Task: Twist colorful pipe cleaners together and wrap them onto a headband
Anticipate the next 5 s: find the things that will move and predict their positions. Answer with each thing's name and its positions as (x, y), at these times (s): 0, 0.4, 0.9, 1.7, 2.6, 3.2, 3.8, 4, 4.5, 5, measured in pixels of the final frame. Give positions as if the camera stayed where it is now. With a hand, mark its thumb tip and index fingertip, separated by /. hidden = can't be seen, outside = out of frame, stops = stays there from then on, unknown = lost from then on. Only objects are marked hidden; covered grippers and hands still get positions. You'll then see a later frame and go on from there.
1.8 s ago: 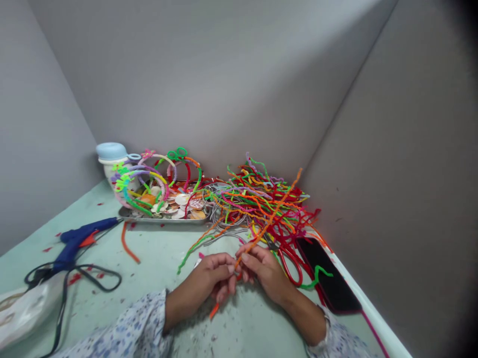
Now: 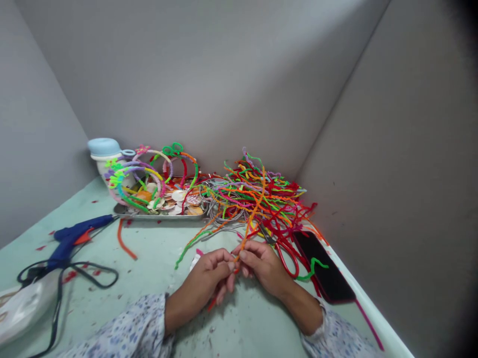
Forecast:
long orange pipe cleaner: (255, 209) (261, 209) (260, 209) (263, 212) (267, 218) (267, 213) (269, 221) (265, 225) (256, 232) (244, 253)
left hand: (240, 262)/(238, 272) (234, 265)/(235, 276) (232, 251)/(238, 269) (236, 262)/(233, 275) (238, 268)/(237, 280) (241, 267)/(242, 266) (238, 267)/(237, 277) (233, 264)/(236, 273) (241, 264)/(242, 270) (244, 267)/(236, 276)
right hand: (239, 252)/(235, 256) (238, 251)/(245, 262) (241, 247)/(244, 258) (237, 252)/(245, 263) (254, 235)/(249, 245) (243, 243)/(244, 256) (254, 231)/(254, 245) (255, 230)/(256, 247) (252, 232)/(251, 246) (250, 236)/(242, 241)

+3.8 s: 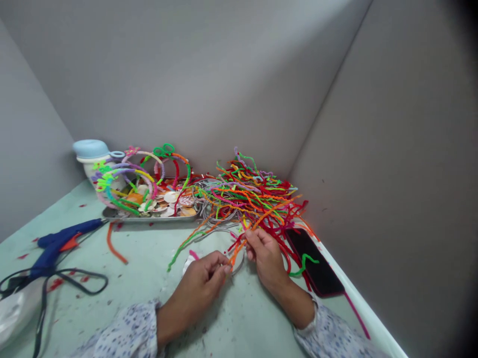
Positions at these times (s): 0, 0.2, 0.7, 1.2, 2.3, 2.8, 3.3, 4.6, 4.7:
long orange pipe cleaner: (261, 220) (258, 223) (248, 230) (237, 252) (224, 286) (224, 287) (221, 287) (222, 285) (227, 276)
right hand: (247, 230)/(247, 244) (248, 229)/(249, 246) (245, 231)/(245, 245) (243, 235)/(235, 241) (240, 237)/(236, 243) (253, 225)/(255, 236) (250, 224)/(256, 238) (260, 216)/(266, 231) (259, 217)/(266, 232)

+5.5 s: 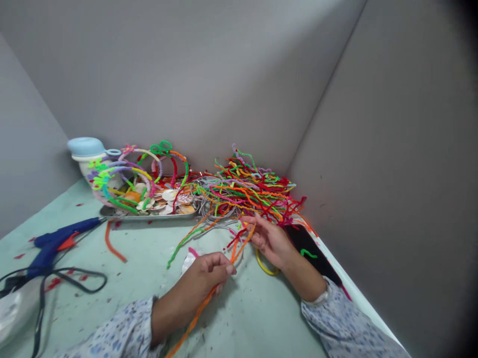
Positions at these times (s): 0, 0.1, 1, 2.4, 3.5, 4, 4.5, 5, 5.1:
long orange pipe cleaner: (213, 292) (213, 292) (219, 281) (221, 280) (227, 277) (248, 240) (266, 225) (271, 223) (271, 222)
left hand: (239, 264)/(231, 275) (239, 265)/(231, 276) (228, 261)/(225, 273) (226, 262)/(225, 274) (238, 265)/(238, 278) stops
right hand: (256, 215)/(246, 219) (256, 215)/(247, 220) (254, 216)/(260, 229) (242, 226)/(249, 238) (254, 216)/(255, 226) (262, 211)/(263, 220) (282, 202)/(283, 208) (286, 200)/(287, 206) (288, 199)/(289, 205)

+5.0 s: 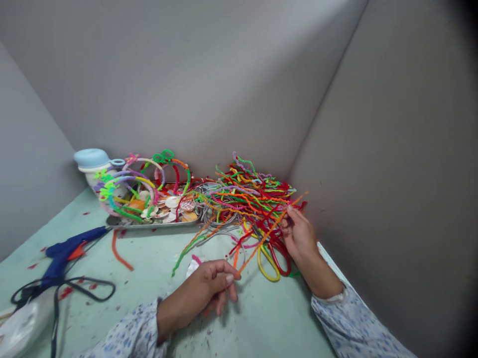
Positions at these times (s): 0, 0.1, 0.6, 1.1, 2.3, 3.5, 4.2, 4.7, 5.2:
long orange pipe cleaner: (272, 231) (271, 230) (255, 218) (268, 226) (286, 226) (272, 238) (270, 245) (295, 271) (302, 283)
thin gray headband: (243, 258) (243, 257) (236, 264) (231, 263) (233, 244) (236, 240) (237, 243) (237, 240) (237, 235)
left hand: (239, 274)/(237, 281) (237, 271)/(234, 279) (233, 264)/(232, 272) (232, 262)/(231, 274) (214, 258)/(218, 260) (222, 259)/(226, 249) (222, 261)/(225, 259) stops
right hand: (286, 207)/(288, 212) (288, 206)/(289, 211) (239, 247)/(233, 249) (233, 258)/(230, 259) (260, 238)/(262, 240) (237, 256)/(240, 255) (233, 263)/(237, 261) (232, 265)/(235, 261) (234, 267)/(231, 264)

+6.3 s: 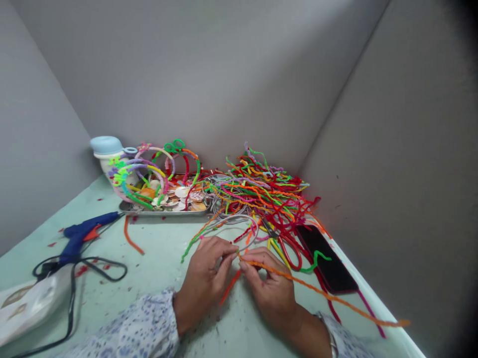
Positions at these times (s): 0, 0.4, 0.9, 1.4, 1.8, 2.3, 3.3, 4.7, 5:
long orange pipe cleaner: (317, 290) (308, 294) (295, 299) (329, 284) (315, 220) (274, 201) (255, 203) (251, 206) (250, 206)
thin gray headband: (245, 218) (243, 216) (241, 218) (243, 216) (244, 219) (252, 228) (259, 242) (257, 234) (256, 234)
left hand: (233, 255)/(240, 253) (235, 257)/(242, 257) (233, 261)/(242, 267) (234, 261)/(241, 267) (235, 263)/(239, 270) (237, 268)/(242, 273) (238, 255)/(241, 260) (238, 258)/(240, 262) (237, 258)/(237, 261)
right hand: (244, 264)/(240, 262) (246, 260)/(241, 260) (248, 256)/(243, 258) (244, 251)/(240, 256) (242, 250)/(243, 261) (241, 254)/(246, 262) (247, 251)/(240, 247) (246, 250)/(249, 269) (246, 251)/(248, 269)

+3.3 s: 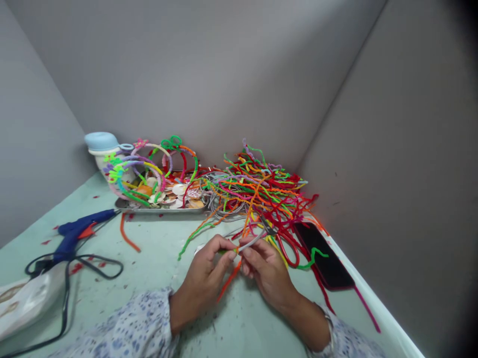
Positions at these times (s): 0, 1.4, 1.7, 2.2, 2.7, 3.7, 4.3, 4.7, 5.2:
long orange pipe cleaner: (252, 200) (249, 203) (248, 203) (246, 203) (243, 203) (242, 204) (242, 205) (237, 205) (243, 203)
thin gray headband: (256, 239) (254, 231) stops
right hand: (245, 248)/(238, 244) (243, 247)/(246, 266) stops

